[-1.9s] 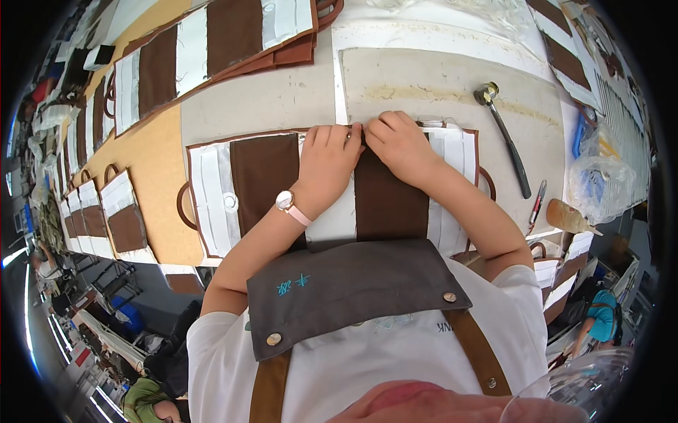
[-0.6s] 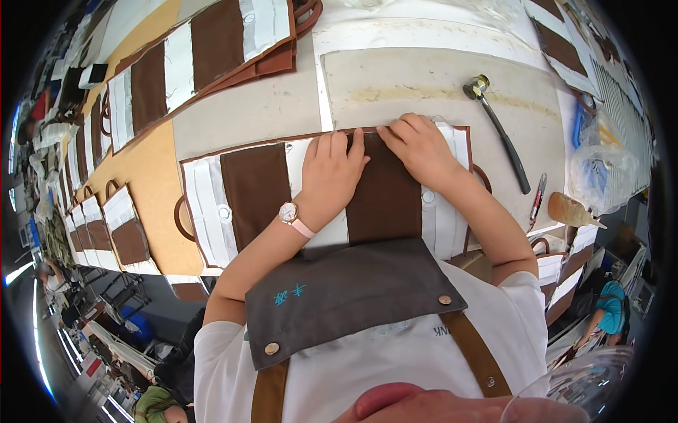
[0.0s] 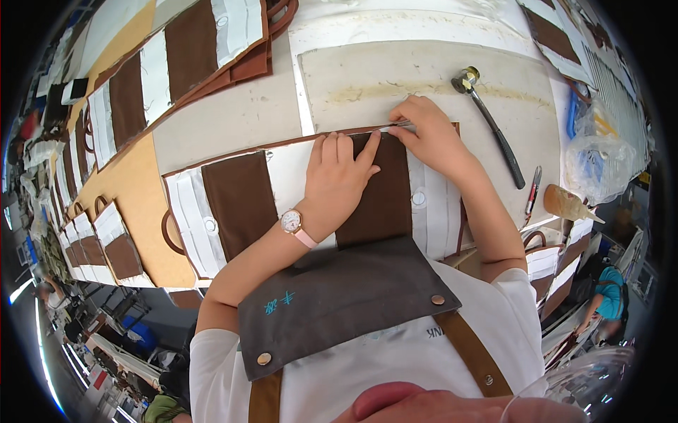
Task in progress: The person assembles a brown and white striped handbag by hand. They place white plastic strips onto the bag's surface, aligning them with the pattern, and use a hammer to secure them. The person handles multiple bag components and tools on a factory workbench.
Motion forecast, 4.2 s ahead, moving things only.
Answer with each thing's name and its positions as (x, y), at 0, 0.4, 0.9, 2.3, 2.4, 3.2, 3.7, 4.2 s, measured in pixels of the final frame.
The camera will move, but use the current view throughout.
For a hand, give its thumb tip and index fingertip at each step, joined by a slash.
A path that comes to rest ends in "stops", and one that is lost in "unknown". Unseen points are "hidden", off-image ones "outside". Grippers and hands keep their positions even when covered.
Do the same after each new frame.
right hand: (398, 129)/(395, 118) (404, 124)/(403, 119) (402, 142)/(398, 131) (401, 131)/(403, 123) (399, 132)/(400, 126) (377, 112)/(382, 114) (385, 127)/(387, 127) (403, 138)/(392, 131)

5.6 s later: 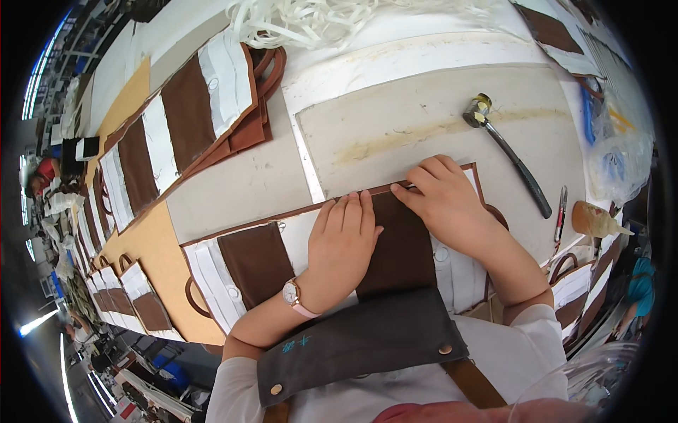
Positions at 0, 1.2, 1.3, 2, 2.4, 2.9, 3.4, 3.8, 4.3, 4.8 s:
brown and white striped bag panel: (320, 264) (327, 254) (326, 255) (326, 255) (323, 256) (324, 252) (332, 249) (337, 249) stops
left hand: (374, 231)/(370, 194) (399, 227)/(412, 190) (398, 227)/(412, 190) (398, 221)/(409, 187) (393, 218)/(407, 190) (398, 214)/(417, 188) (413, 222)/(431, 189) (418, 217)/(431, 184) stops
right hand: (414, 203)/(399, 188) (428, 183)/(422, 175) (428, 183)/(422, 175) (439, 195)/(427, 185) (437, 198)/(426, 187) (450, 180)/(444, 169) (454, 179)/(448, 170) (456, 192)/(448, 180) (464, 178)/(465, 167) (467, 176)/(465, 161)

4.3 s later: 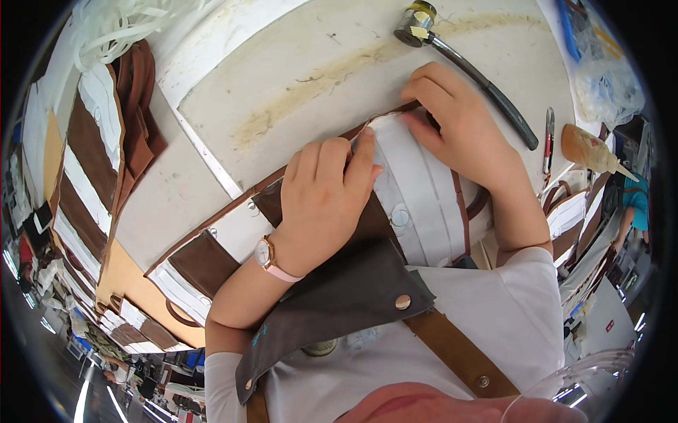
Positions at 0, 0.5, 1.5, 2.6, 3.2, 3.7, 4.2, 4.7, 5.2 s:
left hand: (366, 172)/(372, 134) (365, 171)/(371, 134) (367, 169)/(371, 133) (363, 168)/(384, 130) (363, 174)/(373, 139) (370, 178)/(366, 136) (352, 172)/(344, 135) (353, 172)/(347, 135) (362, 180)/(360, 132)
right hand: (414, 115)/(413, 102) (419, 111)/(412, 94) (415, 145)/(392, 121) (433, 160)/(425, 142) (402, 141)/(389, 120) (382, 134)/(375, 123) (394, 139)/(380, 127) (394, 151)/(387, 138) (405, 163)/(386, 130)

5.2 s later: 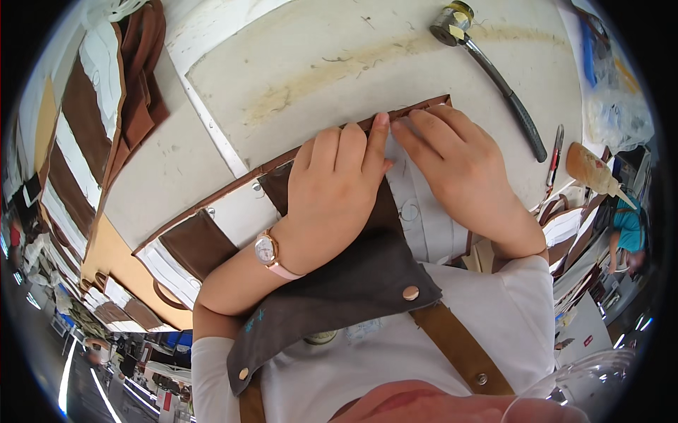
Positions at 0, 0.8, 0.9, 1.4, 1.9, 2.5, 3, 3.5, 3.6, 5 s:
brown and white striped bag panel: (269, 227) (270, 229) (268, 230) (263, 231) (276, 235) (280, 233) (276, 254) (276, 243) (277, 244) (279, 248)
black-handled hammer: (496, 78) (496, 78) (496, 78) (500, 79) (501, 84) (501, 84) (501, 84) (501, 84) (501, 84) (435, 148)
left hand: (375, 170)/(381, 121) (352, 134)/(356, 116) (349, 137)/(354, 126) (348, 138)/(336, 133) (393, 144)/(394, 131) (393, 121)/(381, 116) (359, 133)/(357, 110) (361, 180)/(335, 129) (317, 194)/(289, 152) (318, 197)/(294, 171)
right hand: (421, 158)/(408, 123) (418, 121)/(415, 104) (421, 126)/(422, 118) (462, 71)/(463, 74) (425, 135)/(434, 129) (409, 113)/(421, 107) (412, 100)/(416, 96) (406, 142)/(411, 95) (445, 119)/(457, 79) (388, 148)/(429, 155)

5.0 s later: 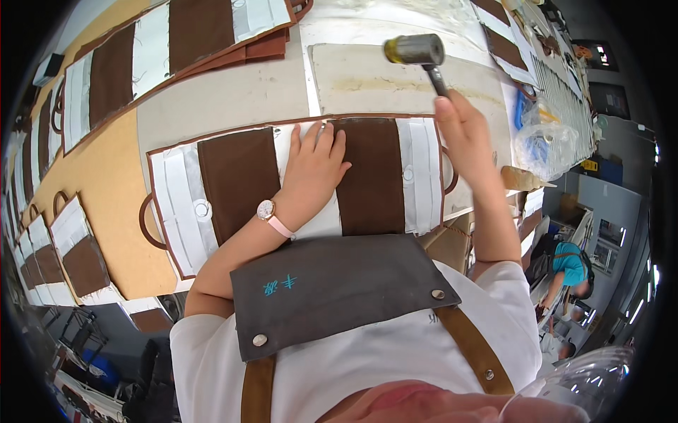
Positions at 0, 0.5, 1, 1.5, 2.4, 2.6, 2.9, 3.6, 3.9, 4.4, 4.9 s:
brown and white striped bag panel: (309, 182) (309, 182) (309, 182) (309, 182) (309, 182) (309, 182) (309, 182) (310, 165) (302, 181) outside (307, 176)
black-handled hammer: (445, 97) (371, 139) (361, 142) (372, 83) (198, 94) (201, 145) (219, 139) (390, 144) (438, 152) (487, 163) (487, 163)
left hand: (343, 163)/(342, 133) (336, 170)/(338, 152) (313, 183)/(321, 157) (283, 198)/(299, 170) (297, 207)/(306, 177) (298, 209)/(307, 179) (301, 207)/(311, 177) (161, 217)/(140, 202) (144, 243)/(122, 216) unknown
right hand: (427, 99)/(433, 119) (358, 145)/(377, 150) (343, 143)/(362, 152) (351, 86)/(361, 107) (222, 91)/(260, 94) (205, 144)/(232, 134) (224, 136)/(252, 129) (474, 135)/(483, 139) (433, 115)/(435, 113) (431, 102)/(429, 105) (456, 114)/(433, 105)

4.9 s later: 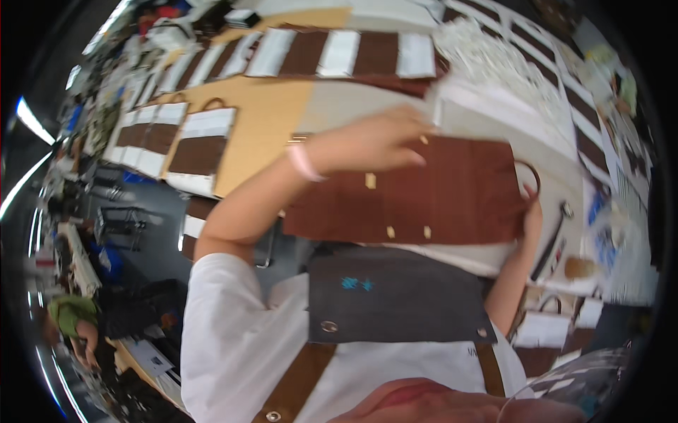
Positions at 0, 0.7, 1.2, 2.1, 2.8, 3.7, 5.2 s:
brown and white striped bag panel: (408, 190) (406, 173) (405, 182) (404, 187) (411, 183) (399, 180) (391, 180)
bunch of white plastic strips: (498, 69) (498, 69) (498, 69) (498, 69) (498, 69) (498, 69) (499, 89)
left hand: (417, 161)/(435, 130) (260, 128)/(269, 114) (274, 138)/(281, 127) (357, 135)/(340, 103) (288, 137)/(294, 126) (259, 141)/(260, 131) (370, 131)/(378, 123)
right hand: (537, 193)/(521, 185) (535, 189)/(538, 176) (528, 215)/(529, 201) (462, 170)/(487, 152) (519, 198)/(518, 186) (531, 205)/(528, 197) (531, 150)/(535, 146)

